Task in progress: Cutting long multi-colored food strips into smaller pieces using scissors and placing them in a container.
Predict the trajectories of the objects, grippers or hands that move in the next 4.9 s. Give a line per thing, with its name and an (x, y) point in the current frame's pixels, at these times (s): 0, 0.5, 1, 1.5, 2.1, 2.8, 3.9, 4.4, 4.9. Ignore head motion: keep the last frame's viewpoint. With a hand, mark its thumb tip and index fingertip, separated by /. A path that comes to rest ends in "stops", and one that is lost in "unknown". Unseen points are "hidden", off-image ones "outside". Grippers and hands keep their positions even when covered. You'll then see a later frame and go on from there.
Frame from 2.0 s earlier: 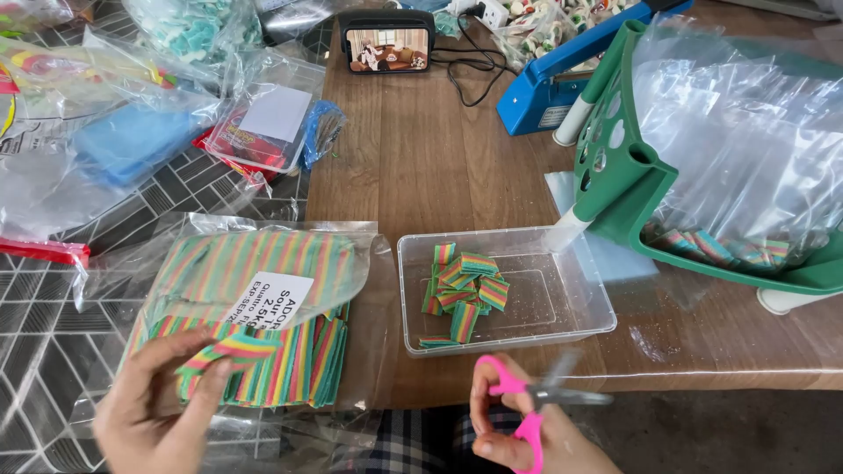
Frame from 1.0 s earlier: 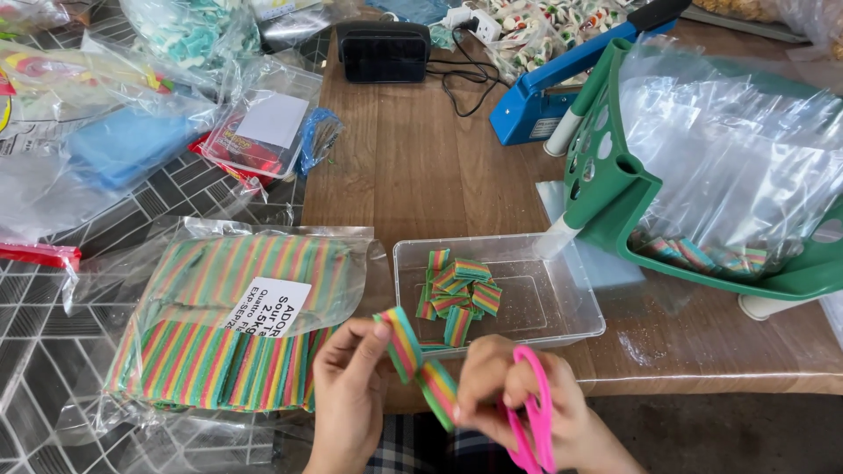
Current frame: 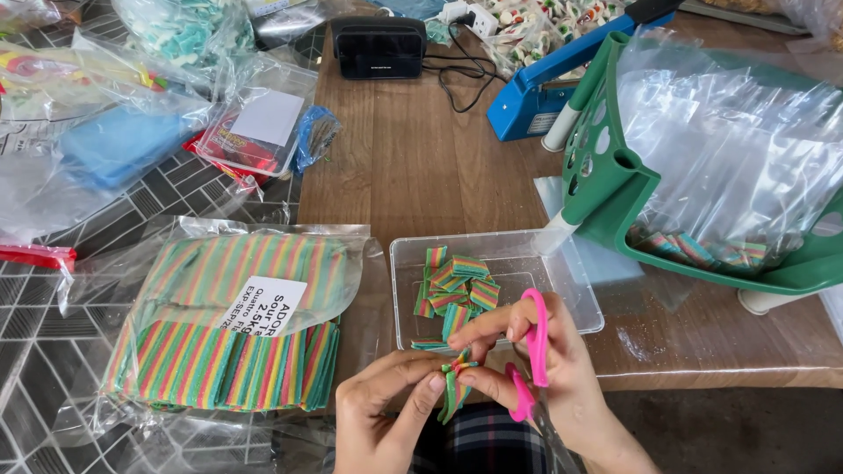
pink-handled scissors: (535, 390) (512, 387) (580, 313) (571, 326) (526, 427) (536, 428) (516, 426) (633, 421) (571, 412)
rainbow candy strips: (454, 382) (464, 384) (475, 349) (472, 344) (456, 366) (459, 348) (474, 380) (461, 266) (459, 265)
left hand: (441, 376)/(454, 367) (467, 387)/(462, 377) (470, 387)/(458, 341) (444, 379)/(452, 358) (453, 394)/(444, 377) (441, 367)/(441, 350) (454, 378)/(457, 368) (437, 320)/(462, 288) (265, 435)/(263, 386)
right hand: (463, 374)/(519, 344) (467, 374)/(487, 342) (509, 334)/(545, 296) (509, 326)/(555, 301) (464, 405)/(526, 402) (471, 454)/(515, 415) (499, 458)/(509, 468) (555, 389)/(571, 444) (520, 423)/(512, 413)

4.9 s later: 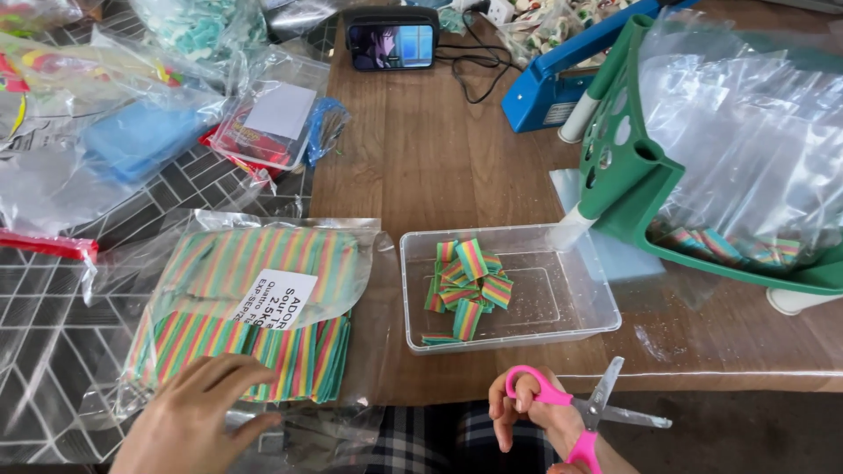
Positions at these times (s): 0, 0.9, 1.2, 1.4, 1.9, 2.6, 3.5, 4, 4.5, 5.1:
pink-handled scissors: (586, 413) (558, 424) (540, 429) (544, 425) (536, 400) (562, 390) (589, 328) (543, 434) (527, 451) (537, 419)
rainbow candy strips: hidden (241, 363) (242, 312) (221, 271) (442, 349) (451, 366) (477, 342) (475, 360) (477, 361) (425, 325)
left hand: (278, 426)/(276, 379) (242, 358)/(247, 351) (238, 294)/(237, 294) (192, 276)/(182, 264) (414, 360)/(436, 342) (461, 392)/(447, 369) (471, 386)/(460, 344) (464, 378)/(448, 366) (455, 384)/(454, 367) (407, 343)/(407, 316)
right hand: (532, 422)/(524, 412) outside/(500, 427) outside/(487, 429) (479, 469)/(483, 407) (446, 367)/(517, 354) (459, 371)/(524, 345) (499, 333)/(556, 310) (494, 374)/(550, 410) (490, 395)/(527, 426) (520, 420)/(507, 430)

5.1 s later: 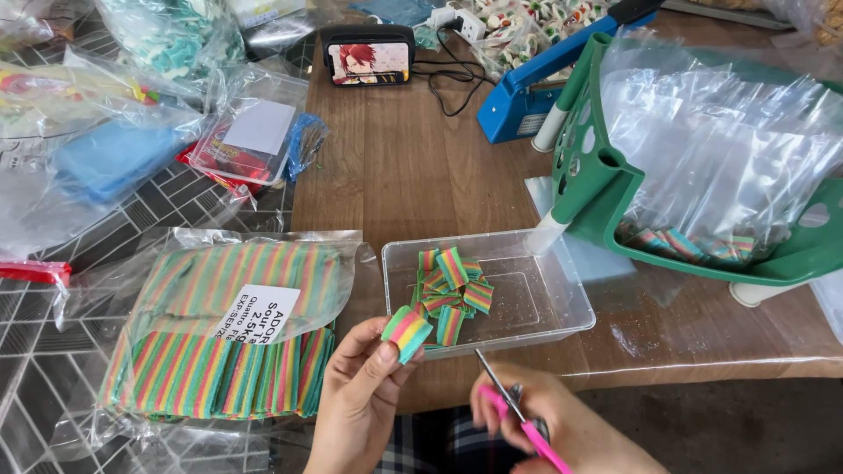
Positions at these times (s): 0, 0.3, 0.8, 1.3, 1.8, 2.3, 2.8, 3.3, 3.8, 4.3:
pink-handled scissors: (518, 417) (496, 416) (514, 416) (628, 395) (515, 435) (485, 453) (483, 443) (502, 382) (508, 377) (504, 325)
rainbow candy strips: (407, 332) (431, 352) (468, 373) (499, 321) stops
rainbow candy strips: hidden hidden hidden hidden hidden hidden (187, 381) (327, 340) (385, 375) (422, 360)
left hand: (389, 350)/(388, 324) (413, 367)/(408, 337) (449, 383)/(449, 362) (427, 309)/(437, 266) (261, 436)/(264, 389) (227, 423)/(227, 392) (188, 378)/(196, 378) (279, 360)/(271, 354) (365, 400)/(369, 365) (413, 380)/(437, 360)
right hand: (502, 420)/(490, 430) (532, 452)/(493, 471) (539, 459)/(524, 466) (564, 402)/(571, 425) (483, 402)/(480, 437) outside/(475, 465) (484, 471)/(477, 456) (438, 392)/(461, 367) (434, 362)/(483, 342) (451, 351)/(481, 317)

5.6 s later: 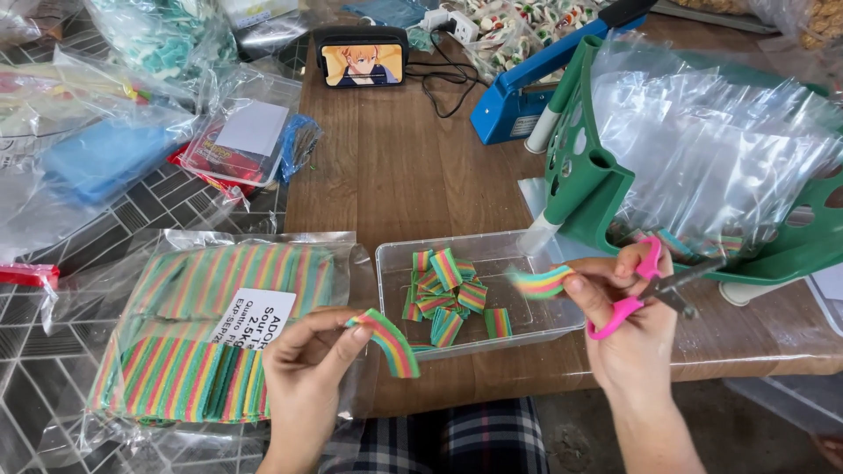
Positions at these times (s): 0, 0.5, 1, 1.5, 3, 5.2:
pink-handled scissors: (648, 287) (521, 345) (517, 342) (543, 325) (550, 386) hidden
rainbow candy strips: (387, 340) (445, 346) (450, 363) (459, 340) (478, 335) (463, 386)
left hand: (365, 331)/(359, 321) (437, 348)/(438, 337) (438, 355)/(440, 349) (458, 365)/(464, 359) (448, 356)/(449, 342) (448, 364)/(467, 332)
right hand: (575, 281)/(616, 274) (460, 352)/(513, 328) (461, 343)/(513, 326) (472, 335)/(527, 307) (484, 366)/(536, 371) unknown

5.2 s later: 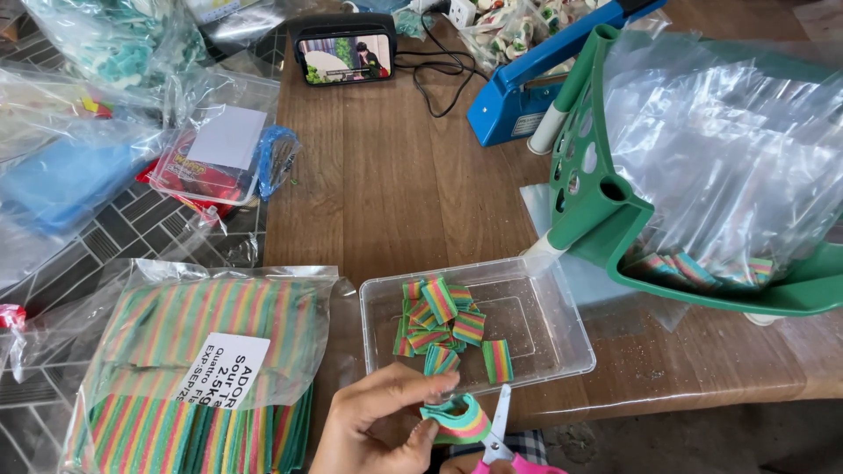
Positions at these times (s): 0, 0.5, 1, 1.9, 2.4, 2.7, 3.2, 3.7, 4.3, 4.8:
pink-handled scissors: hidden hidden (633, 434) (554, 320) (546, 307) (544, 309) (656, 365) (615, 348) stops
rainbow candy strips: (457, 420) (460, 414) (469, 337) (488, 342) stops
bunch of rainbow candy strips: hidden hidden hidden hidden hidden hidden hidden (145, 425) (261, 368) (233, 385)
left hand: (436, 416)/(456, 381) (438, 409)/(458, 399) (443, 352)/(469, 317) outside/(221, 432) (211, 464)/(212, 428) (206, 464)/(208, 436) (186, 461)/(200, 446) (152, 408)/(166, 409) (209, 429)/(164, 407) (219, 401)/(185, 401)

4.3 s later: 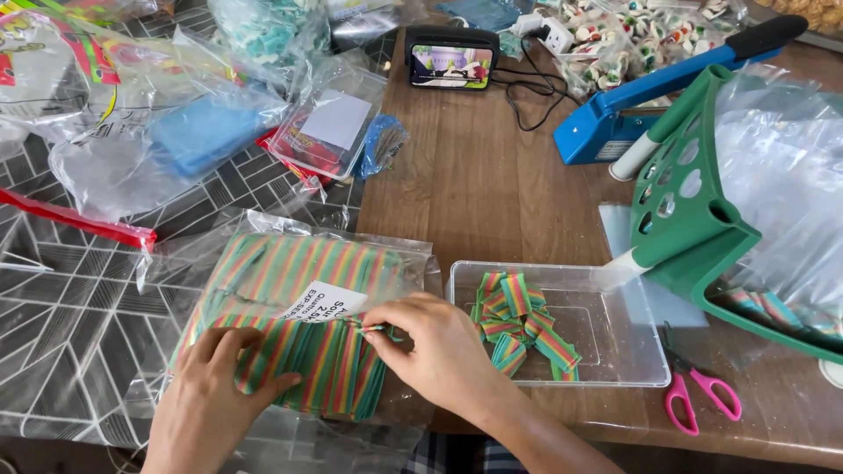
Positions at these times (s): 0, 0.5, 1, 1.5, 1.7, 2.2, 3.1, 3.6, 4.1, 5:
bunch of rainbow candy strips: (358, 325) (321, 339) (291, 328) (206, 329) (303, 350) (345, 365) (378, 359) (378, 359) (357, 402) (371, 388)
left hand: (294, 374)/(259, 346) (302, 352)/(275, 346) (297, 343)/(276, 319) (196, 335)/(194, 319) (287, 349)/(283, 332) (311, 380)/(312, 347) (227, 430)/(210, 470) (235, 443)/outside (264, 462)/outside (359, 382)/(354, 374)
right hand: (366, 334)/(362, 327) (351, 354)/(350, 352) (359, 310)/(359, 310) (343, 326)/(339, 303) (329, 345)/(316, 305) (371, 344)/(359, 324) (235, 415)/(194, 389) (222, 403)/(194, 388) (323, 369)/(293, 369) (383, 367)/(368, 337)

